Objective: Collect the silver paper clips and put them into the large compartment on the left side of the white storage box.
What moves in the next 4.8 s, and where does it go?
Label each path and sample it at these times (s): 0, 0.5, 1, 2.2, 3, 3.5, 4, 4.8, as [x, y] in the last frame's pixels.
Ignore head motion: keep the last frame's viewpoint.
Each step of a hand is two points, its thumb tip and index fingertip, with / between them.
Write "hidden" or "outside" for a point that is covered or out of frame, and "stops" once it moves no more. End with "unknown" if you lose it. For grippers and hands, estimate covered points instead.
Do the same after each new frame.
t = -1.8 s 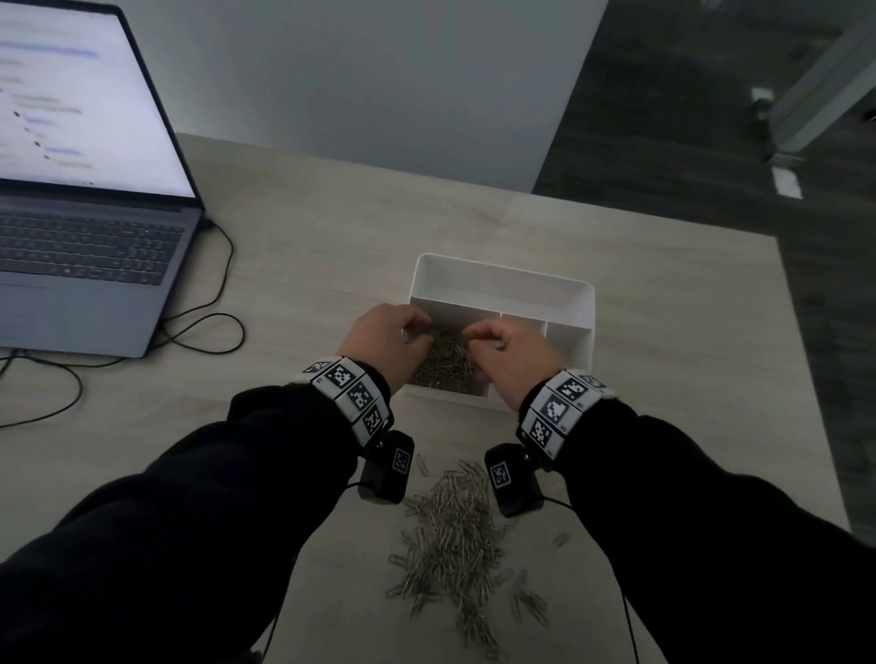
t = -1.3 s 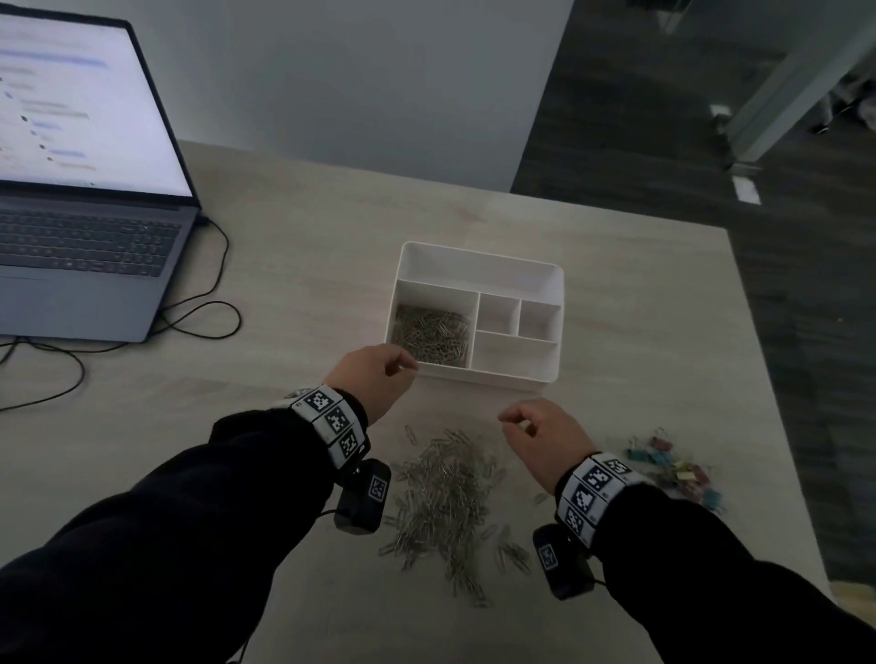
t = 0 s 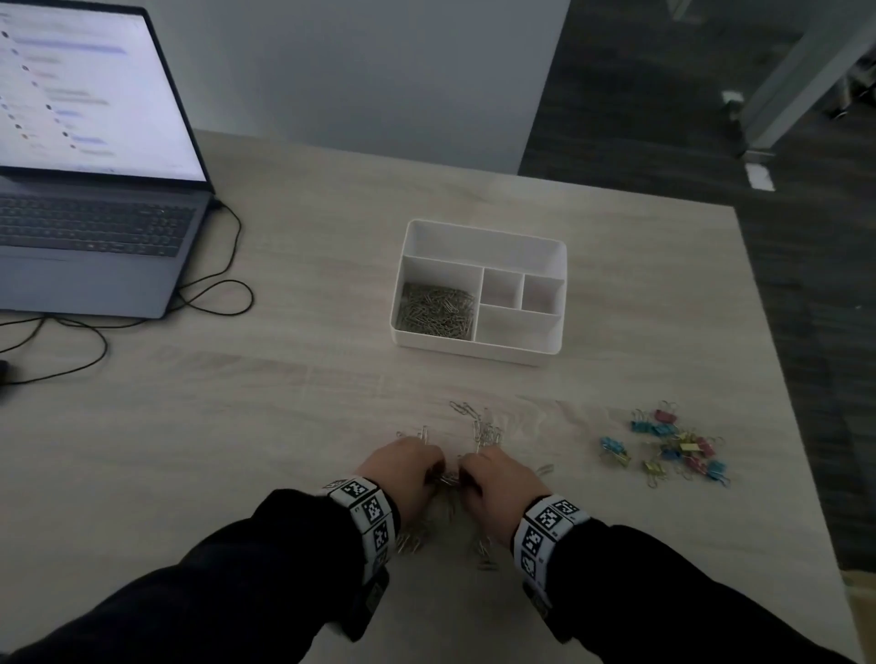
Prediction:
bunch of silver paper clips: [450, 478] [447, 429] [445, 305] hidden hidden hidden hidden hidden
left hand: [435, 477]/[440, 468] [434, 428]/[438, 419] [434, 297]/[430, 289] [401, 439]/[411, 409] [416, 566]/[374, 540] [410, 475]/[396, 481] [413, 492]/[426, 452] [403, 496]/[416, 448]
right hand: [466, 484]/[463, 478] [464, 432]/[457, 429] [454, 306]/[454, 303] [541, 453]/[536, 429] [475, 575]/[479, 512] [497, 480]/[493, 467] [490, 475]/[481, 438] [508, 479]/[496, 435]

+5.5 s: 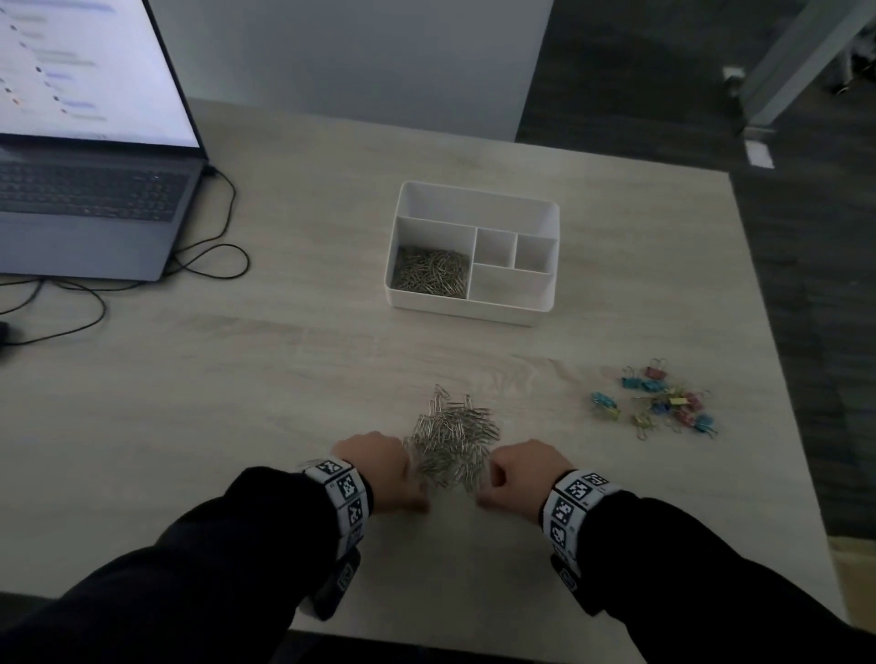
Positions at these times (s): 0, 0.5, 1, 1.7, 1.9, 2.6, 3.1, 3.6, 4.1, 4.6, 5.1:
bunch of silver paper clips: [453, 441] [450, 432] [450, 435] [451, 405] [444, 365] [430, 263] hidden hidden hidden hidden hidden
left hand: [431, 504]/[392, 484] [432, 462]/[407, 432] [446, 457]/[445, 411] [436, 408]/[439, 405] [432, 365]/[430, 363] [418, 261]/[420, 258] [406, 314]/[419, 312] [415, 404]/[444, 361] [386, 427]/[405, 382] [415, 449]/[410, 419] [413, 435]/[414, 423]
right hand: [476, 494]/[498, 486] [459, 461]/[481, 435] [453, 453]/[456, 419] [469, 411]/[464, 407] [466, 364]/[463, 360] [434, 268]/[431, 262] [465, 311]/[461, 316] [502, 412]/[496, 386] [476, 403]/[468, 374] [473, 436]/[476, 391] [479, 440]/[478, 406]

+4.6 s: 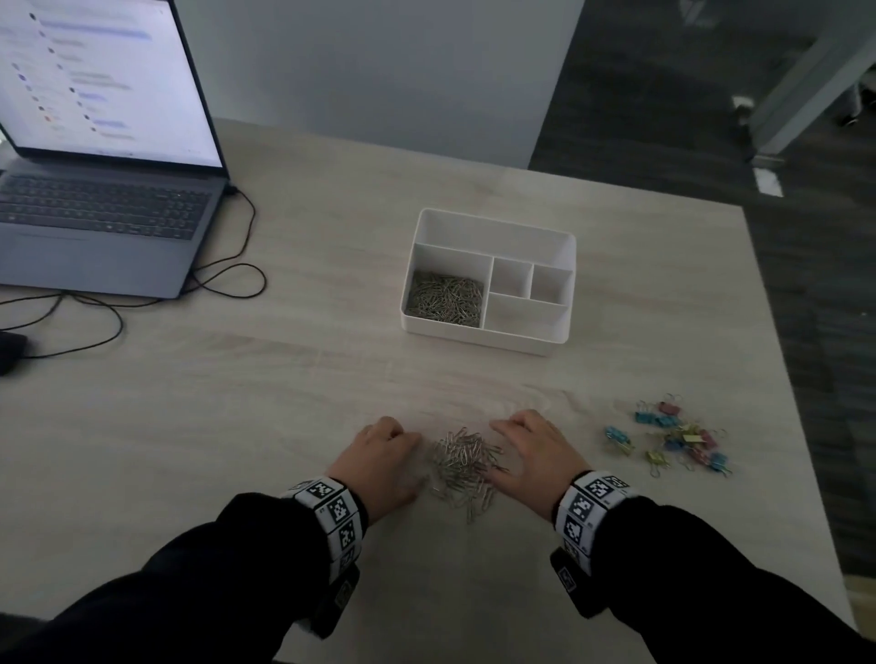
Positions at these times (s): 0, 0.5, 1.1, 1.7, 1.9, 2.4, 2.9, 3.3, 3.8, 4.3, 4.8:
bunch of silver paper clips: [463, 465] [462, 466] [457, 459] [461, 443] [459, 434] [453, 310] [445, 280] hidden hidden hidden hidden
left hand: [426, 480]/[421, 448] [424, 465]/[425, 452] [453, 478]/[454, 434] [455, 447]/[456, 440] [451, 435]/[457, 429] [442, 317]/[452, 310] [428, 276]/[434, 271] [420, 384]/[437, 364] [422, 475]/[445, 430] [431, 476]/[446, 446] [457, 487]/[452, 462]
right hand: [484, 469]/[488, 422] [490, 473]/[489, 437] [453, 479]/[458, 434] [466, 446]/[464, 438] [469, 440]/[462, 432] [460, 324]/[458, 315] [456, 289]/[453, 277] [485, 400]/[475, 383] [474, 475]/[456, 444] [465, 484]/[462, 451] [462, 489]/[464, 457]

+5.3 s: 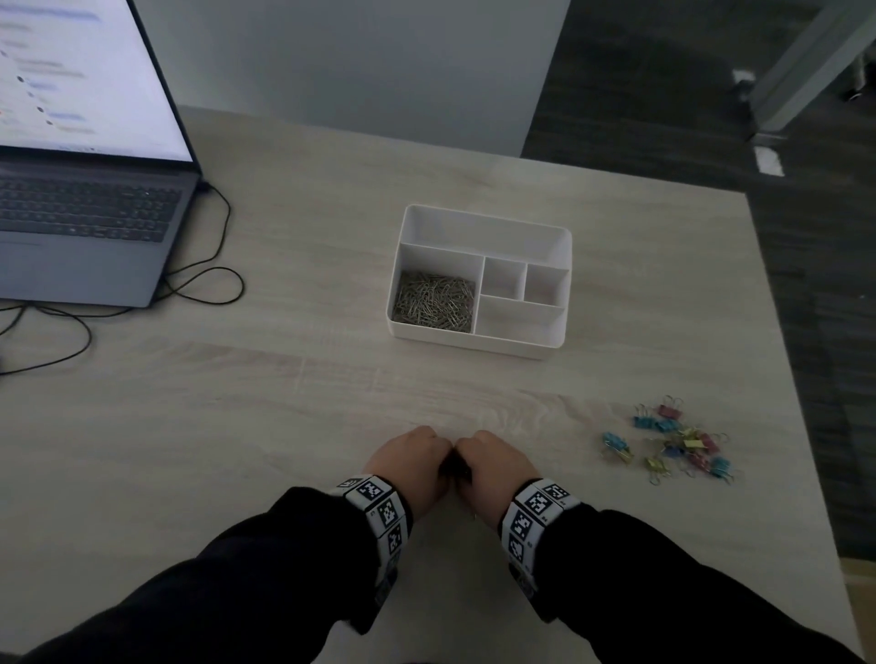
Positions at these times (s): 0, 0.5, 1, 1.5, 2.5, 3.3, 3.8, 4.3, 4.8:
bunch of silver paper clips: [453, 464] [448, 418] [447, 275] hidden hidden hidden hidden hidden hidden
few silver paper clips: hidden [454, 471] [454, 471] [454, 471] [456, 468] [462, 466] [460, 458] [462, 430] [451, 314]
left hand: [446, 470]/[443, 458] [443, 422]/[448, 414] [438, 267]/[444, 261] [417, 284]/[421, 285] [427, 478]/[420, 453] [454, 478]/[452, 458] [452, 460]/[445, 454] [440, 434]/[433, 428] [424, 440]/[421, 430]
right hand: [456, 469]/[456, 456] [455, 427]/[454, 424] [454, 278]/[450, 274] [474, 299]/[465, 297] [471, 513]/[473, 454] [458, 478]/[467, 460] [470, 456]/[469, 453] [466, 437]/[471, 433] [446, 312]/[447, 314]

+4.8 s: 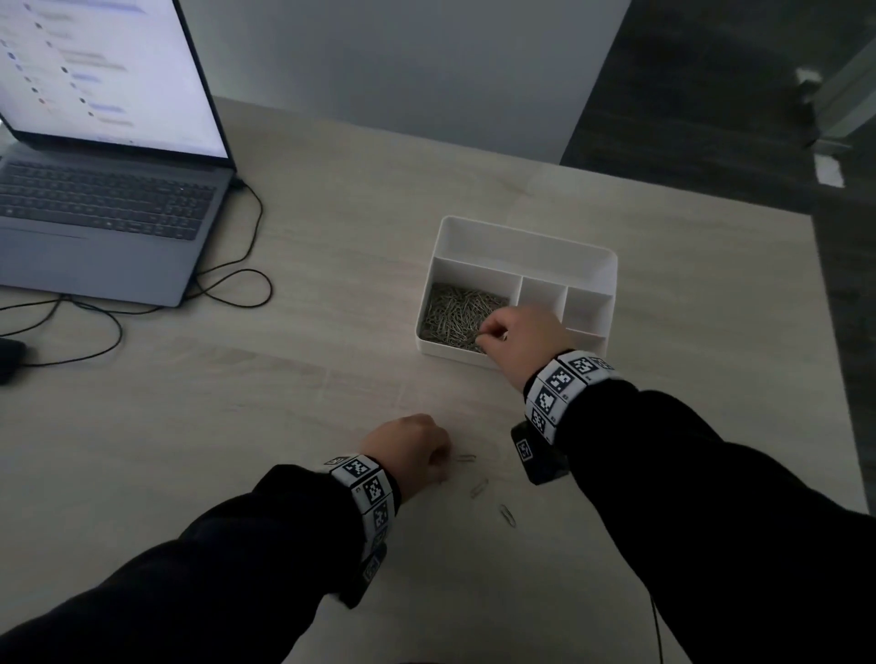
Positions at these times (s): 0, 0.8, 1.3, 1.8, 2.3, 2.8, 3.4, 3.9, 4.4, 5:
left hand: [447, 466]/[444, 454] [443, 472]/[442, 466] [439, 478]/[433, 475] [436, 478]/[432, 472] [430, 460]/[424, 451] [419, 422]/[424, 420] [420, 426]/[419, 419] [426, 424]/[429, 409] [448, 316]/[449, 314] [422, 333]/[439, 317]
right hand: [479, 335]/[479, 337] [495, 504]/[500, 503] [493, 509]/[500, 508] [485, 504]/[486, 479] [469, 475]/[469, 450] [464, 460]/[468, 456] [473, 375]/[482, 375] [452, 420]/[450, 413] [466, 442]/[469, 437] [501, 343]/[498, 342]

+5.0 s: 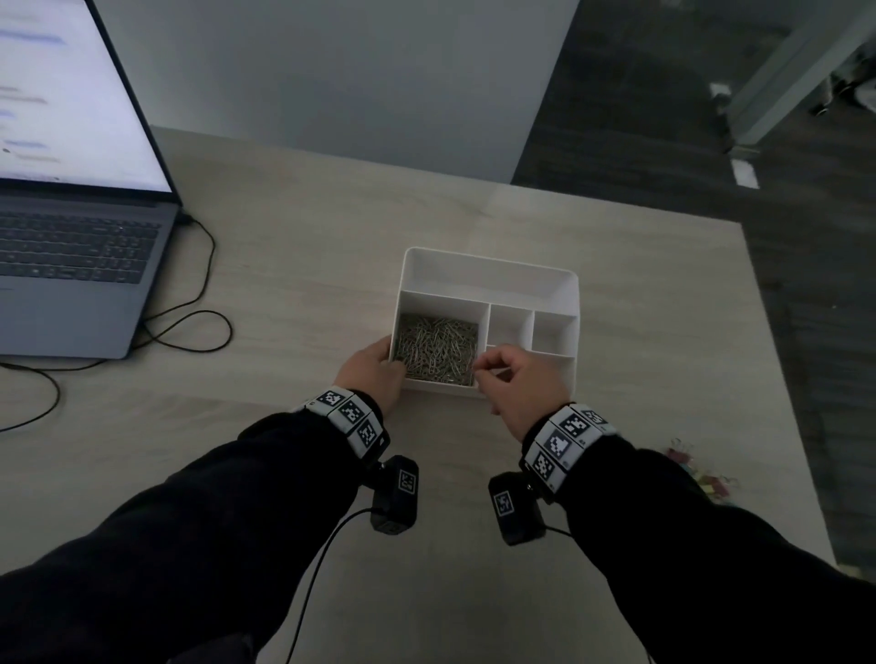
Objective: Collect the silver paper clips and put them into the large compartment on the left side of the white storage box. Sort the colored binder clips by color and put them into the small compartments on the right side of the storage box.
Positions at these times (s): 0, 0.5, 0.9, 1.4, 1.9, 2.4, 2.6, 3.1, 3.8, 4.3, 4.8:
white storage box: [486, 324] [474, 370] stops
bunch of colored binder clips: [701, 475] [701, 475] [701, 475] [701, 475] [676, 483] [658, 492] [647, 485] [513, 418] [499, 420] [470, 418] [470, 418]
left hand: [397, 365]/[412, 347] [381, 416]/[395, 394] [469, 404]/[467, 379] [668, 540]/[652, 441] [675, 517]/[662, 468] [646, 487]/[634, 488] [638, 482]/[633, 486] [515, 407]/[522, 402] [495, 421]/[505, 422] [625, 465]/[633, 453] [681, 540]/[703, 472]
right hand: [477, 370]/[475, 370] [512, 435]/[513, 443] [584, 480]/[581, 484] [744, 543]/[753, 511] [709, 518]/[711, 478] [718, 515]/[716, 517] [717, 507]/[719, 511] [574, 440]/[577, 446] [552, 435]/[533, 435] [730, 457]/[711, 444] [685, 532]/[689, 501]

